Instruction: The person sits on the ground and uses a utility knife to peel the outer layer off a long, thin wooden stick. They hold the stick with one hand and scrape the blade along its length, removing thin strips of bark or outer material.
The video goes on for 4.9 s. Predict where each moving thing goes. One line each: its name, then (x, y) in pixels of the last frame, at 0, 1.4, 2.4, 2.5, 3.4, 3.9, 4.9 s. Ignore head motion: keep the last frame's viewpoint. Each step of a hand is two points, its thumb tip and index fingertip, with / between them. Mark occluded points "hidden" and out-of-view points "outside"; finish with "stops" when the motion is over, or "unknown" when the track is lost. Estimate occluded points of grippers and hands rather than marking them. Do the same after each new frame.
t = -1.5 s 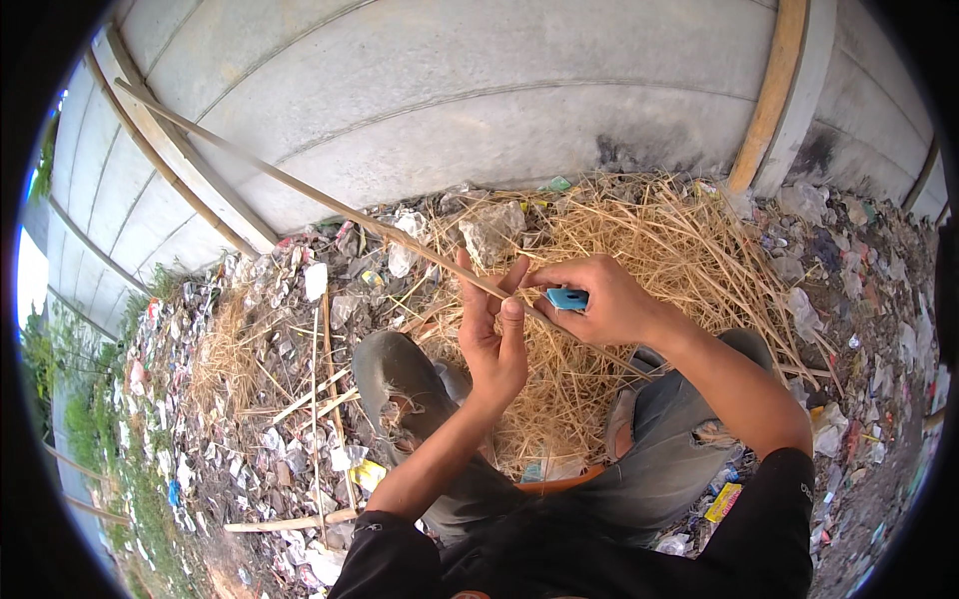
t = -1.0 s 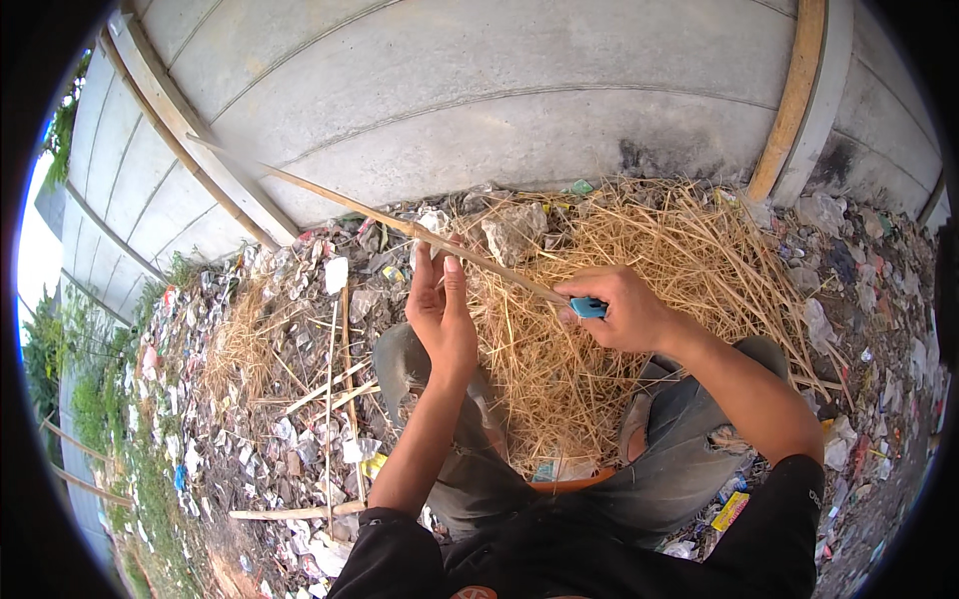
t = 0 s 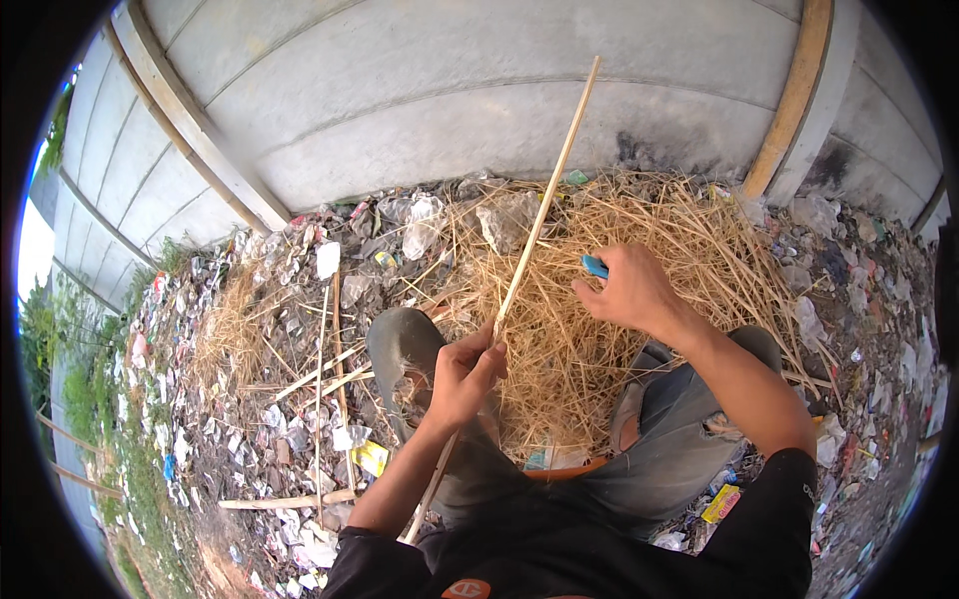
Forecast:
long thin wooden stick: (503, 311) (492, 314) (518, 294) (521, 296) (567, 395) (511, 318) (502, 310)
blue utility knife: (598, 268) (668, 170) (547, 291) (549, 289) (730, 162) (543, 285) (526, 304)
left hand: (505, 343)/(504, 322) (502, 345)/(505, 328) (527, 314)/(533, 309) (531, 317)/(533, 306) (503, 477)/(514, 446) (513, 346)/(523, 341) (508, 336)/(510, 313)
right hand: (581, 278)/(614, 286) (664, 198)/(673, 190) (572, 311)/(580, 311) (575, 305)/(584, 306) (713, 177)/(721, 189) (571, 298)/(580, 302) (558, 312)/(564, 316)

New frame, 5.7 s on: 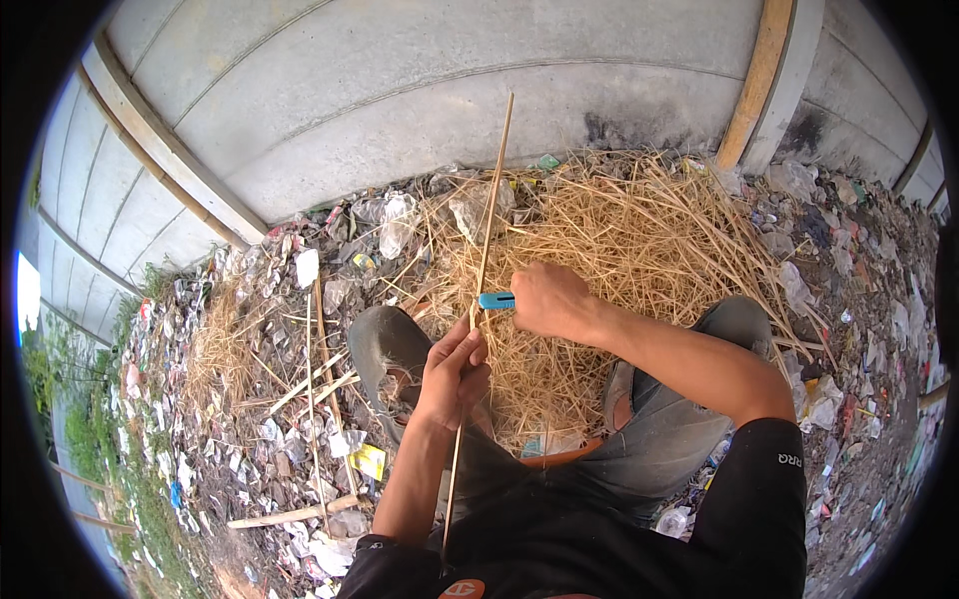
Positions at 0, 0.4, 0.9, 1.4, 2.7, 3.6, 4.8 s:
long thin wooden stick: (475, 311) (496, 347) (509, 335) (484, 284) (456, 340) (449, 347) (441, 307)
blue utility knife: (501, 301) (548, 212) (568, 202) (520, 259) (517, 242) (607, 137) (541, 223)
left hand: (475, 334)/(482, 312) (489, 374)/(500, 348) (496, 362)/(509, 341) (483, 307)/(490, 285) (447, 390)/(456, 356) (430, 419)/(447, 382) (473, 332)/(464, 312)
right hand: (530, 309)/(537, 311) (572, 238)/(579, 243) (583, 230)/(588, 236) (552, 272)/(557, 273) (551, 260)/(556, 261) (579, 149)/(601, 173) (554, 235)/(562, 236)

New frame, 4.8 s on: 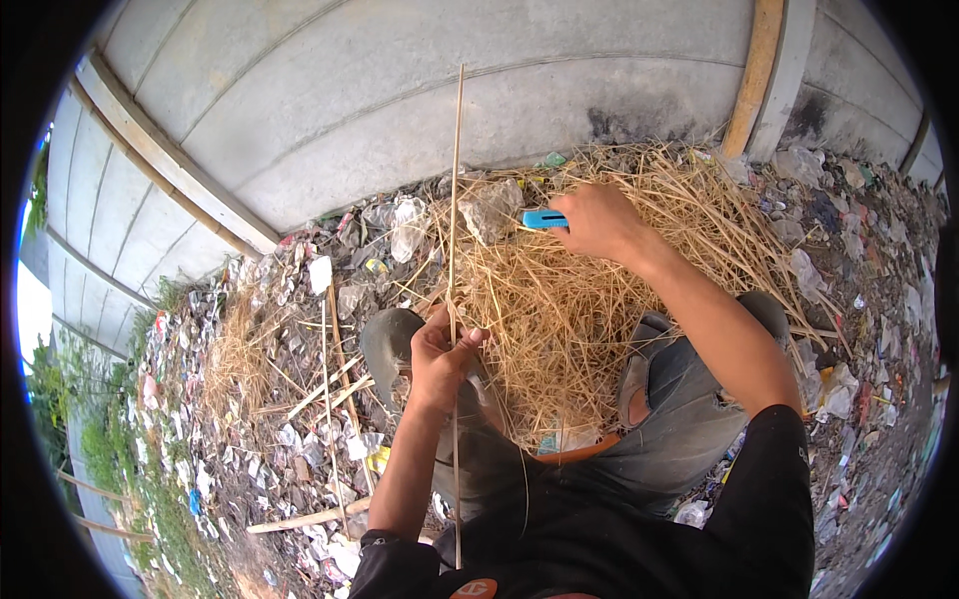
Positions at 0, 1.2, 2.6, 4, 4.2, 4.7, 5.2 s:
long thin wooden stick: (451, 307) (491, 320) (479, 328) (495, 347) (480, 332) (508, 341) (475, 318)
blue utility knife: (547, 220) (564, 202) (523, 252) (551, 195) (511, 273) (545, 220) (500, 323)
left hand: (483, 330)/(474, 311) (494, 352)/(503, 330) (477, 360)/(489, 338) (489, 400)/(492, 371) (485, 367)/(488, 341) (508, 378)/(509, 359) (489, 351)/(486, 327)
right hand: (561, 231)/(569, 232) (594, 226)/(598, 231) (559, 270)/(565, 270) (513, 215)/(551, 240) (493, 290)/(542, 296) (560, 256)/(568, 261) (533, 327)/(541, 326)

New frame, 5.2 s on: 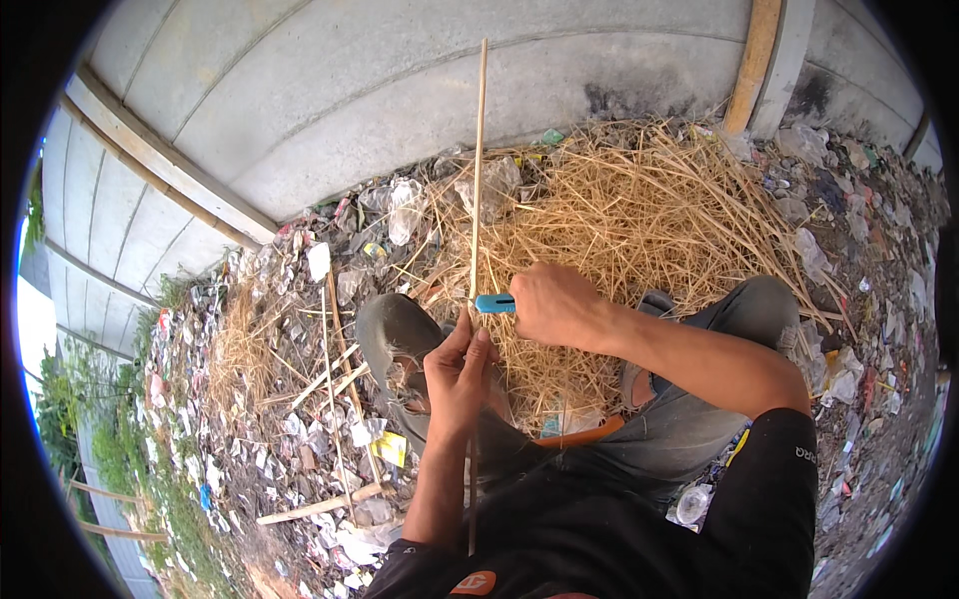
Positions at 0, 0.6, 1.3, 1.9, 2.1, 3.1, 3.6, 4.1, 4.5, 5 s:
long thin wooden stick: (472, 299) (537, 353) (358, 238) (515, 276) (499, 285) (503, 325) (502, 304) (505, 297) stops
blue utility knife: (498, 304) (603, 125) (626, 69) (562, 196) (559, 223) (593, 176) (544, 224) (541, 219) (537, 269) (533, 266)
left hand: (486, 333)/(483, 308) (533, 406)/(535, 377) (359, 265)/(364, 233) (505, 301)/(522, 280) (487, 305)/(511, 288) (493, 351)/(512, 334) (494, 330)/(514, 315) (501, 316)/(517, 299) stops
right hand: (532, 307)/(540, 306) (616, 146)/(623, 154) (590, 84)/(610, 106) (523, 226)/(549, 228) (538, 244)/(563, 240) (586, 187)/(604, 201) (542, 215)/(568, 228) (530, 242)/(558, 251) (526, 270)/(550, 279) (529, 272)/(552, 286)

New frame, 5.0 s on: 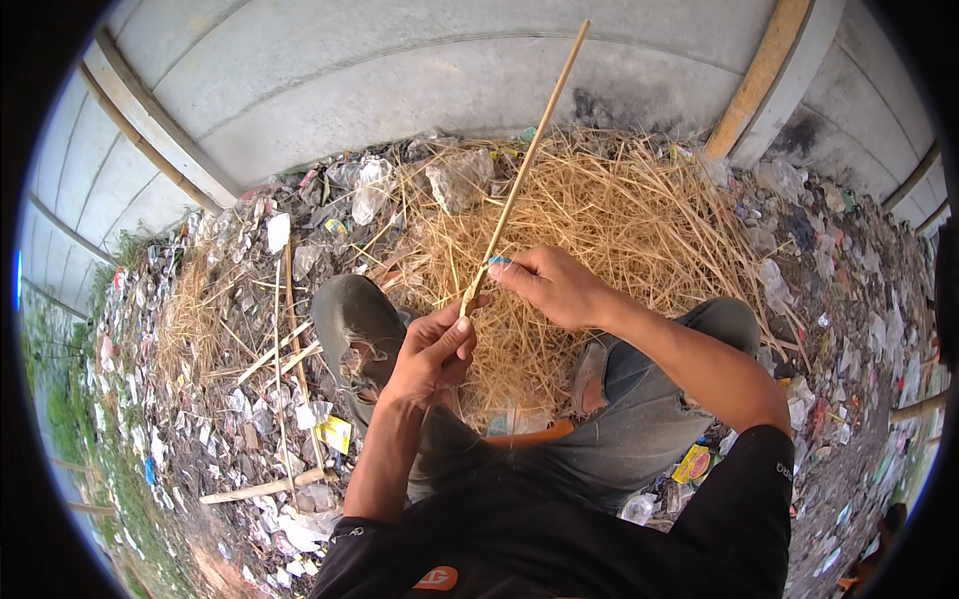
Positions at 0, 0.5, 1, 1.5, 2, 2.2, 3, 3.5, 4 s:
blue utility knife: (502, 264) (505, 260) (505, 264) (503, 282) stops
left hand: (468, 318)/(484, 300) (472, 316)/(489, 298) (472, 319)/(489, 300) (468, 330)/(486, 310) (470, 323)/(487, 300) (472, 320)/(491, 296) (473, 311)/(494, 295) (480, 311)/(499, 310) (483, 311)/(491, 332)
right hand: (498, 269)/(519, 286) (500, 267)/(526, 291) (499, 273)/(522, 293) (494, 290)/(527, 303) (495, 287)/(521, 312) (495, 287)/(523, 309) (497, 288)/(523, 309) (502, 290)/(528, 307) (501, 288)/(536, 315)

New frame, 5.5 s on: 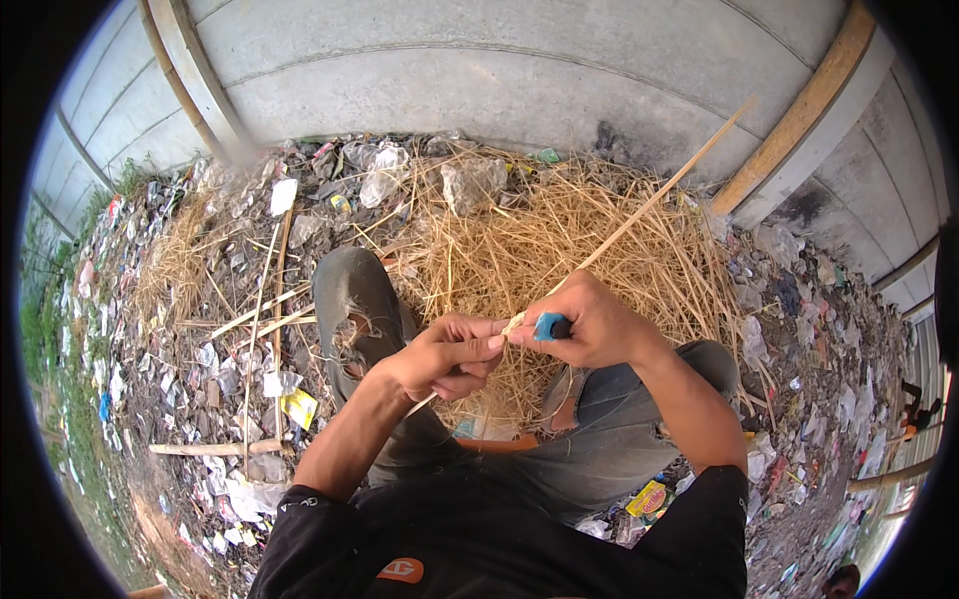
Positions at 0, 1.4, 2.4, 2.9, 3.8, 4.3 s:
long thin wooden stick: (517, 320) (478, 248) (485, 259) (481, 254) (466, 233) (461, 238)
blue utility knife: (551, 326) (498, 283) (509, 292) (497, 279) (477, 247) (491, 260)
left hand: (499, 340)/(515, 350) (469, 263)/(487, 259) (507, 291)/(495, 285) (501, 284)/(476, 288) (486, 256)/(458, 268) (486, 256)/(468, 274)
right hand: (517, 342)/(529, 342) (492, 295)/(508, 295) (497, 304)/(513, 312) (506, 300)/(516, 301) (491, 268)/(497, 273) (501, 284)/(510, 287)

